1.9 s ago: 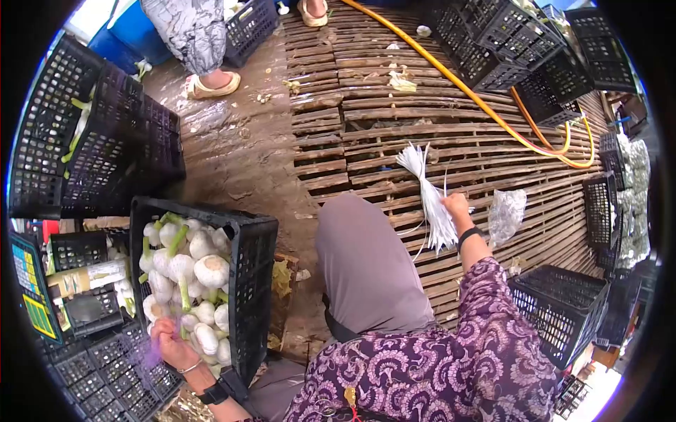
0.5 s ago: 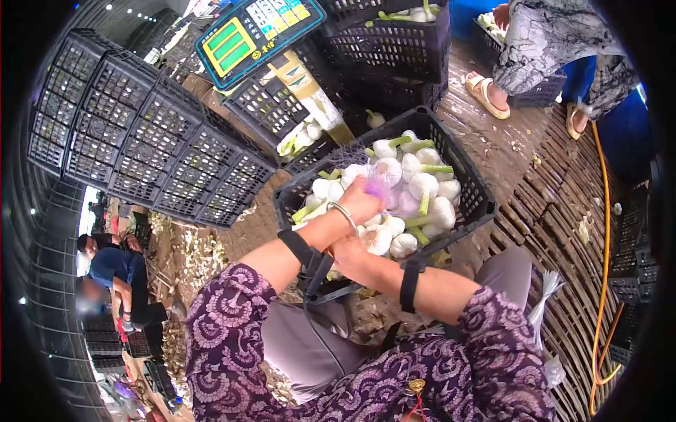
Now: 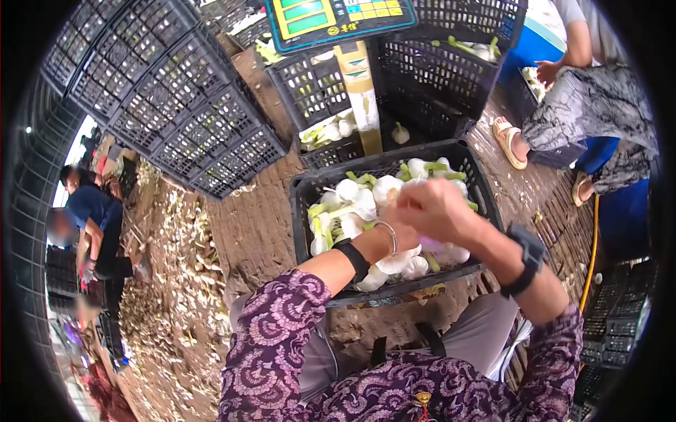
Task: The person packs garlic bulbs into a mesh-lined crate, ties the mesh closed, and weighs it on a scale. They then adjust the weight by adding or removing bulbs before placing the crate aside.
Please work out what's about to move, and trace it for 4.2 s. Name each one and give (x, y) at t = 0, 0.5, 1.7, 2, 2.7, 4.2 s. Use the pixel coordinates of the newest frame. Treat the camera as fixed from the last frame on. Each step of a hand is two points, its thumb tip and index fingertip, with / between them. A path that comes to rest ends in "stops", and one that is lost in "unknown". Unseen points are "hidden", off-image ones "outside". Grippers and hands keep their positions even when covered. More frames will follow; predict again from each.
purple mesh liner: (435, 247) (415, 249) (420, 270) (415, 277) (417, 276) (389, 233)
white zip tie: hidden (408, 152) (413, 210) hidden hidden (395, 201)
left hand: (423, 228)/(428, 219) (414, 227)/(410, 227) (410, 245)/(406, 245) (412, 254)/(406, 249) (415, 254)/(418, 246) (397, 204)/(400, 206)
right hand: (401, 213)/(406, 208) (409, 159)/(404, 167) (429, 213)/(418, 204) (425, 189)/(422, 198) (408, 196)/(410, 198) (399, 226)/(398, 198)

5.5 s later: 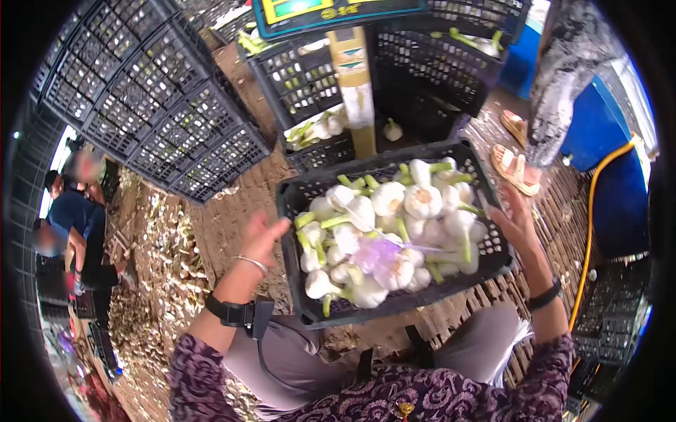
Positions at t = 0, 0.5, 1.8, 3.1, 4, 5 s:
black crate of garlic with mesh liner: (393, 234) (402, 244) (242, 224) (223, 204) stops
left hand: (286, 217)/(282, 217) (301, 241)/(297, 247) (196, 254)/(192, 252) (141, 407)/(144, 392) outside unknown
right hand: (496, 206)/(502, 188) (494, 226)/(491, 219) (285, 179)/(288, 178) (600, 366)/(595, 359) (588, 376)/(578, 370) unknown

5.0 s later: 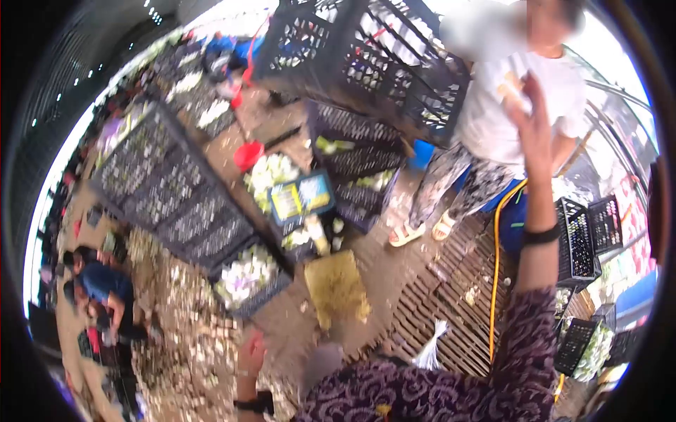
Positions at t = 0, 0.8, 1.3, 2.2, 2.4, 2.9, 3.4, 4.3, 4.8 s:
left hand: (263, 343)/(260, 334) (262, 381)/(261, 375) (251, 380)/(252, 387) (260, 391)/(258, 393) (256, 394)/(257, 397) (253, 390)/(257, 400) (246, 383)/(247, 387) (148, 231)/(151, 230) (280, 94)/(276, 89)
right hand: (510, 104)/(528, 81) (370, 348)/(369, 341) (400, 361)/(402, 354) (395, 361)/(395, 359) (396, 362)/(397, 363) (393, 362)/(394, 359) (401, 371)/(401, 372) (418, 195)/(415, 194) (418, 101)/(420, 101)

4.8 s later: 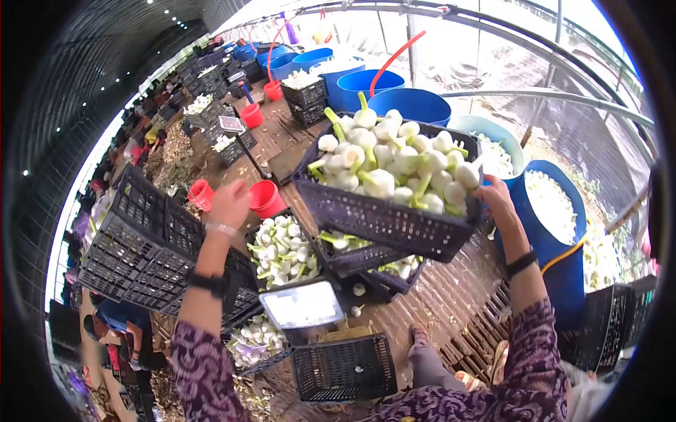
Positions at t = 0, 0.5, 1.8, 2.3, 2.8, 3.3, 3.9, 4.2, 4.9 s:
dark crate heaped with garlic: (391, 179) (387, 187) (358, 398) (333, 378) stops
left hand: (247, 195)/(242, 183) (313, 162)/(311, 154) (291, 416)/(286, 407) (278, 400)/(274, 393) outside/(260, 414) outside outside outside (284, 376)/(276, 358)
right hand: (474, 192)/(475, 182) (470, 194)/(473, 172) (436, 398)/(430, 381) (386, 374)/(378, 359) (404, 374)/(403, 357) (404, 390)/(398, 378) (380, 397)/(370, 387) outside/(312, 413) (303, 385)/(309, 367)

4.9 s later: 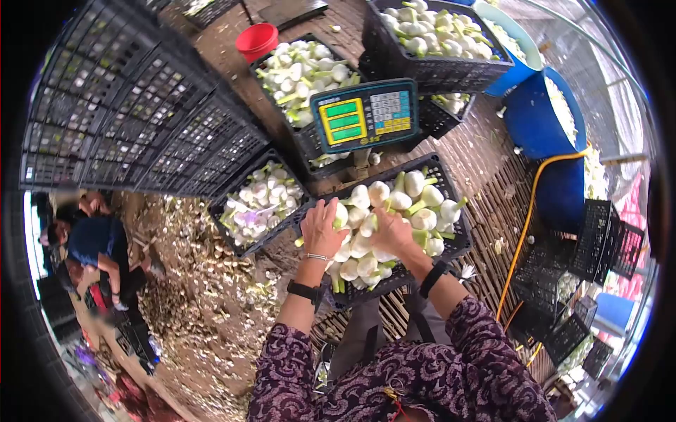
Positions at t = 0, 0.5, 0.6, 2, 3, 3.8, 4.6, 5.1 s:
bunch of three garlic bulbs: hidden hidden (357, 211) (351, 297) (340, 301) (338, 300) (349, 285) (420, 254)
handful of green-stemmed garlic bulbs: hidden hidden (416, 251) (388, 310) (428, 229) (434, 271) (454, 257) (604, 111)
left hand: (343, 229)/(336, 199) (362, 213)/(366, 189) (362, 215)/(359, 199) (354, 291)/(348, 269) (317, 298)/(334, 281) (313, 299)/(333, 280) (323, 284)/(344, 267) (395, 243)/(410, 225)
right hand: (372, 237)/(376, 209) (393, 235)/(394, 230) (410, 227)/(407, 228) (368, 296)/(358, 270) (420, 239)/(421, 226) (441, 262)/(432, 249) (469, 244)/(445, 245) (610, 128)/(596, 123)

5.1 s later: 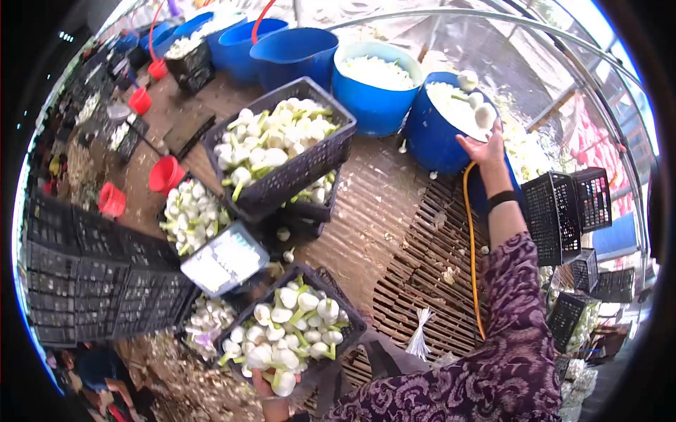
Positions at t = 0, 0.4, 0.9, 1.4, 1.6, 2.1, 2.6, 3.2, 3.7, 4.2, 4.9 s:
bunch of three garlic bulbs: (275, 367) (257, 381) (247, 400) (246, 402) (247, 402) (248, 403) (248, 403) (242, 412) (242, 407) (269, 397) (275, 378)
pair of green-stemmed garlic bulbs: hidden hidden (294, 337) (289, 372) (292, 375) (287, 382) (308, 345) (278, 339) (277, 383) (275, 393) (284, 369)
left hand: (245, 367)/(265, 346) (234, 386)/(248, 368) (227, 403)/(239, 387) stops
right hand: (492, 121)/(474, 125) (338, 291)/(336, 285) (303, 325)/(300, 321) (296, 366)/(293, 361) (299, 371)/(294, 367) (292, 378)/(289, 375) (305, 344)/(298, 335) (285, 350)/(277, 342) (275, 376)/(272, 370) (275, 388)/(270, 380) (284, 359)/(276, 358)

